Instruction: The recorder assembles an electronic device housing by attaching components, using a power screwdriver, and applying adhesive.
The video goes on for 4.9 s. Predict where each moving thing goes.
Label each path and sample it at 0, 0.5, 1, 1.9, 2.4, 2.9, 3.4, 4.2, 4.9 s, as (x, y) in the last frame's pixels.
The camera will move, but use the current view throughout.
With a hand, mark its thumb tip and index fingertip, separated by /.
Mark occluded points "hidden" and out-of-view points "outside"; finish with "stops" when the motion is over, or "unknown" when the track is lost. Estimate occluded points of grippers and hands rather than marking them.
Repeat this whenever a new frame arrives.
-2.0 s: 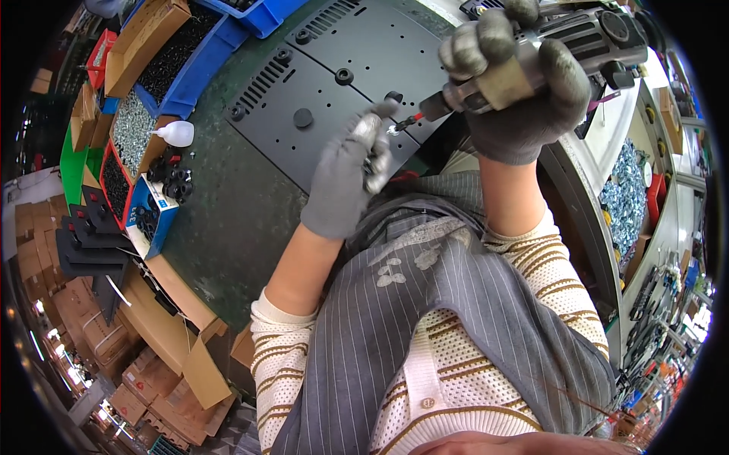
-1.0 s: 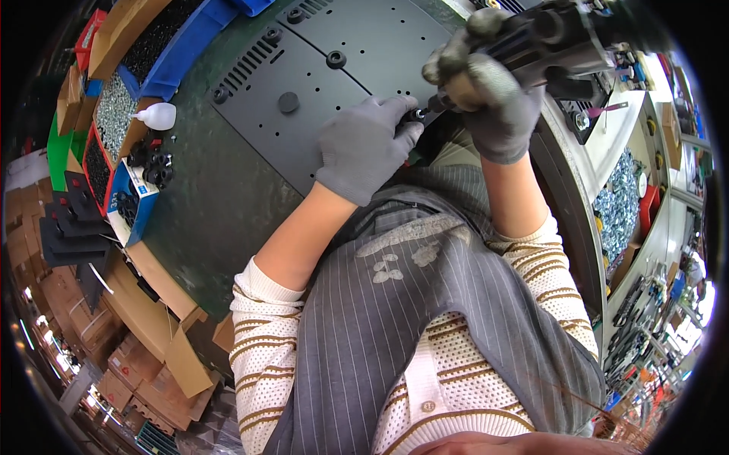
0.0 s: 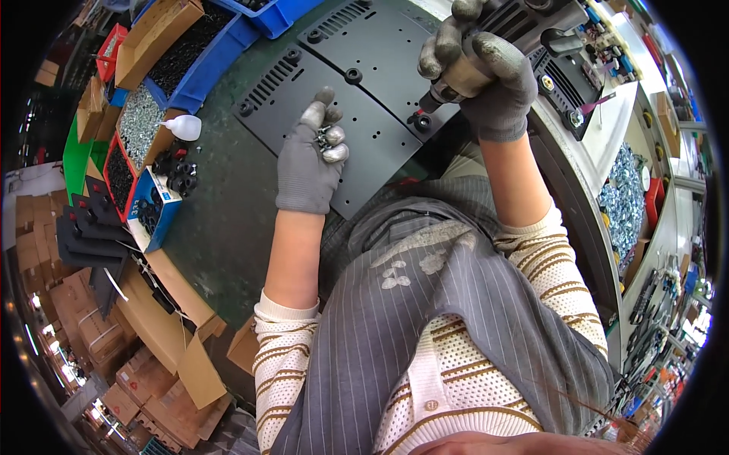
pneumatic screwdriver: (484, 57) (496, 59) (521, 78) (500, 81) (442, 72) (472, 73) (468, 84) (497, 90) (392, 134)
round black rubber foot: (353, 75) (353, 75) (353, 75) (415, 142) (409, 143) (404, 145) (404, 145) (404, 145) hidden
round black rubber foot: (314, 112) (314, 112) (314, 112) (314, 112) (314, 112) (314, 112) (314, 112) (299, 73) (358, 200)
handful of small silver screws: (323, 138) (367, 125) (391, 143) hidden hidden (309, 152) (355, 153) hidden hidden
left hand: (320, 103)/(332, 91) (355, 123)/(374, 112) (374, 131)/(400, 126) (411, 158)/(403, 133) (414, 154)/(401, 140) (301, 117)/(323, 113) (344, 131)/(372, 171) (310, 77)/(291, 69) (378, 204)/(357, 190)
right hand: (496, 49)/(482, 2) (538, 81)/(539, 7) (583, 66)/(525, 2) (486, 84)/(467, 44) (395, 119)/(383, 77) (474, 73)/(439, 12) (508, 72)/outside (507, 85)/(477, 30) (355, 175)/(348, 105)

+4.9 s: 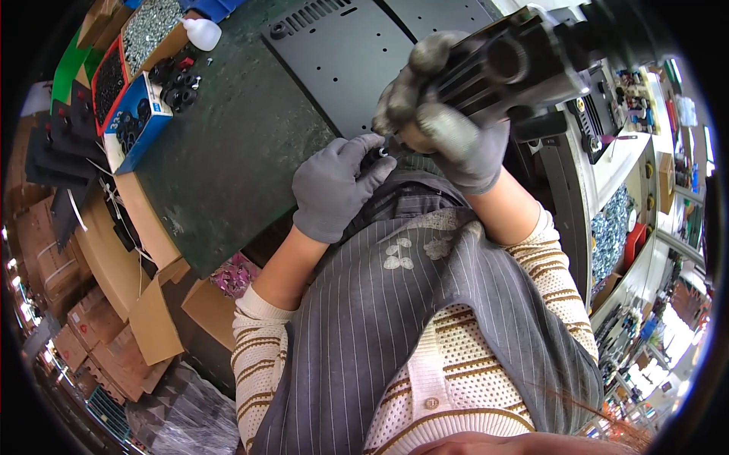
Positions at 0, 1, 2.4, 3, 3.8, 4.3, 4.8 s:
pneumatic screwdriver: (478, 85) (468, 136) (370, 87) (368, 86) (366, 83) (437, 174) (487, 196)
small black screws: hidden hidden hidden hidden (132, 81) (315, 87) (410, 84)
left hand: (397, 164)/(375, 145) (390, 136)/(373, 77) (110, 64)/(114, 53) (116, 83)/(114, 85) (125, 75)/(139, 55) (293, 65)/(333, 68) (402, 58)/(428, 77)
right hand: (422, 114)/(439, 42) (390, 181)/(385, 106) (369, 107)/(364, 95) (367, 107)/(364, 95) (362, 104)/(356, 94) (444, 224)/(421, 165) (490, 243)/(468, 179)

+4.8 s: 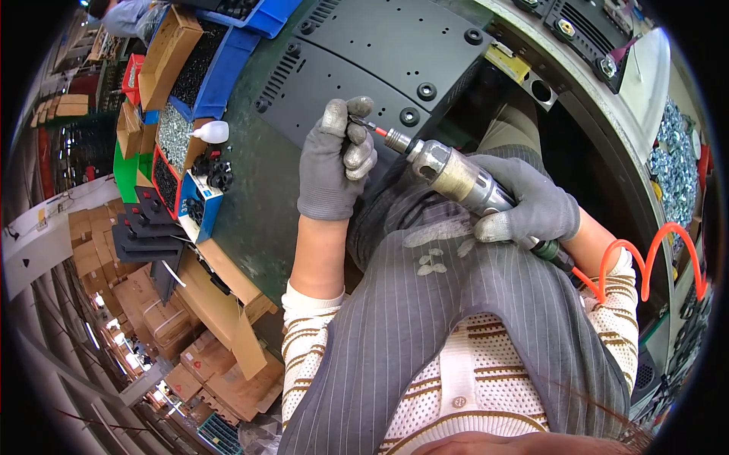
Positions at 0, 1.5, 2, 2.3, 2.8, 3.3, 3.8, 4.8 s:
pneumatic screwdriver: (473, 188) (521, 183) (516, 173) (526, 184) (424, 185) (421, 200) (445, 182) (501, 170)
black L-shaped metal housing panel: (336, 97) (336, 97) (336, 97) (336, 97) (336, 97) (336, 97) (340, 112) (311, 101)
round black rubber foot: (409, 116) (409, 116) (409, 116) (409, 116) (409, 116) (409, 116) (417, 117) (319, 61)
small black screws: (352, 118) (323, 119) (315, 113) (316, 130) (317, 145) (311, 171) (324, 127) (377, 86)
left hand: (331, 103)/(367, 102) (310, 111)/(317, 88) (299, 100)/(318, 84) (299, 121)/(319, 107) (299, 143)/(323, 132) (294, 167)/(316, 155) (396, 213)/(383, 209) (323, 129)/(293, 123)
right hand: (480, 239)/(456, 174) (518, 213)/(508, 165) (512, 202)/(503, 155) (528, 222)/(514, 171) (433, 233)/(410, 181) (440, 241)/(402, 204) (462, 227)/(424, 179) (524, 225)/(480, 165)

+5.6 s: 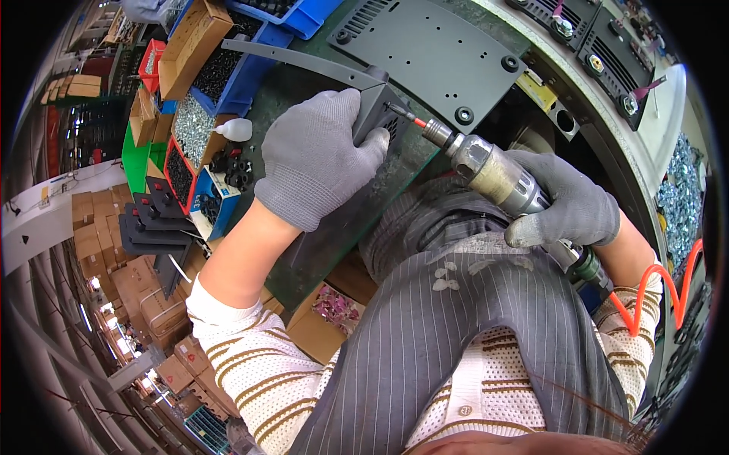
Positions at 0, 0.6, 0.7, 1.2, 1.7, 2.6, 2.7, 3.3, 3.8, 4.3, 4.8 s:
pneumatic screwdriver: (510, 190) (508, 195) (523, 197) (554, 194) (621, 182) (610, 107) stops
black L-shaped metal housing panel: (359, 108) (365, 117) (365, 117) (365, 117) (365, 117) (352, 119) (344, 130) (326, 125) (337, 131) (334, 126) (340, 136)
black L-shaped metal housing panel: (431, 57) (431, 57) (431, 57) (431, 57) (431, 57) (431, 57) (431, 57) (435, 46) (447, 28) (395, 50) (409, 46)
round black rubber foot: (464, 115) (464, 115) (464, 115) (464, 115) (464, 115) (464, 115) (464, 115) (496, 93) hidden hidden hidden
left hand: (380, 132)/(357, 116) (263, 86)/(281, 100) (196, 124)/(206, 108) (173, 172)/(165, 171) (216, 173)/(214, 163) (308, 246)/(306, 234) (274, 264)/(265, 254) (380, 214)/(349, 183) (392, 203)/(383, 195) (376, 197)/(375, 178) (231, 165)/(226, 162)
right hand: (513, 234)/(489, 172) (539, 240)/(509, 172) (552, 231)/(524, 170) (579, 213)/(561, 169) (604, 176)/(603, 180) (493, 139)/(479, 133) (488, 138)/(474, 129) (478, 170)/(465, 175) (572, 107)/(569, 54) (545, 13)/outside (534, 72)/(523, 64)

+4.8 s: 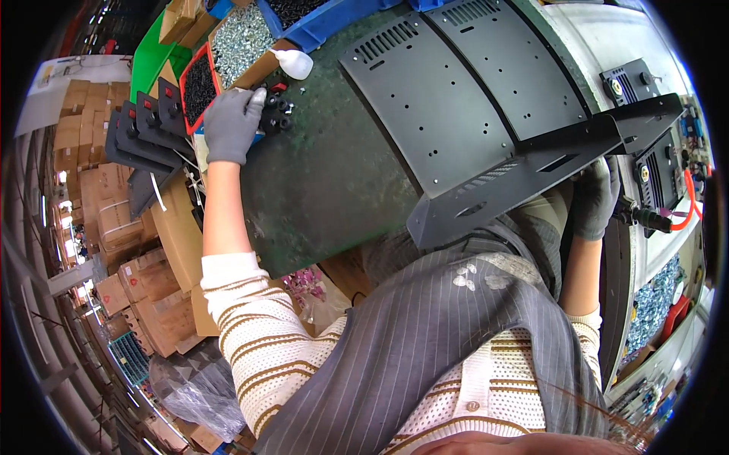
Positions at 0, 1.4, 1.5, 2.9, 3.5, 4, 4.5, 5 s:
black L-shaped metal housing panel: (522, 77) (519, 78) (519, 78) (552, 112) (531, 82) (548, 88) (567, 88) (567, 88)
red rocker switch: hidden (255, 46) (279, 25) (621, 89) (618, 73) (619, 99) stops
red rocker switch: hidden hidden hidden hidden hidden hidden (650, 127) (604, 224)
left hand: (263, 97)/(256, 91) (270, 50)/(261, 45) (285, 33)/(286, 25) (646, 121)/(617, 68) (651, 102)/(619, 57) unknown
right hand: (602, 156)/(594, 143) (627, 187)/(627, 166) (644, 215)/(664, 191) (664, 106)/(657, 88) (651, 105)/(625, 69) (633, 152)/(637, 121) unknown

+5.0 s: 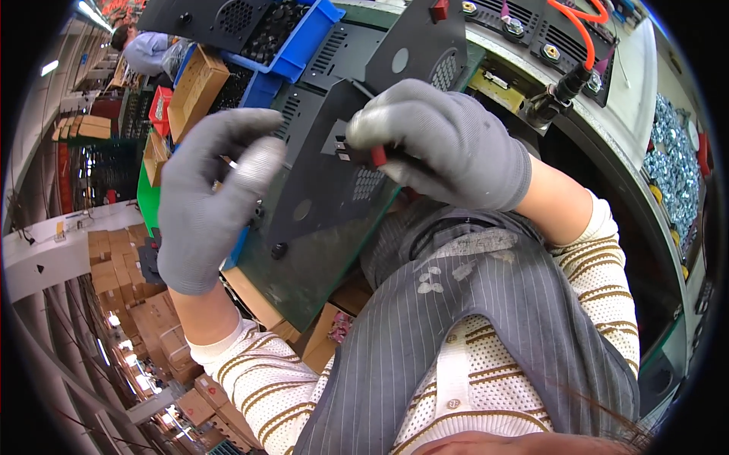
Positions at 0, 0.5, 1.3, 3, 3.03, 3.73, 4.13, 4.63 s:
black L-shaped metal housing panel: (319, 171) (348, 126) (350, 152) (356, 139) stops
black L-shaped metal housing panel: (404, 59) (404, 59) (377, 70) (396, 58) stops
red rocker switch: (364, 152) (342, 137) (371, 128) (396, 73) stops
black plastic cable gland: (279, 250) (279, 250) (279, 250) (369, 243) (369, 244) (371, 246) (368, 249) (488, 114)
black plastic ring nut: hidden hidden hidden (200, 245) (202, 250) (233, 231) (288, 150) (343, 66)
left hand: (280, 148)/(274, 122) (343, 155)/(310, 146) (387, 214)/(378, 196) (193, 242)/(194, 235) (192, 249)/(193, 243) (232, 234)/(231, 225) (291, 161)/(286, 149) (334, 75)/(340, 71)
right hand: (399, 157)/(361, 133) (367, 117)/(319, 97) (472, 64)/(479, 41) (374, 256)/(348, 238) (374, 257)/(348, 239) (377, 262)/(353, 242) (371, 264)/(347, 246) (493, 134)/(500, 100)

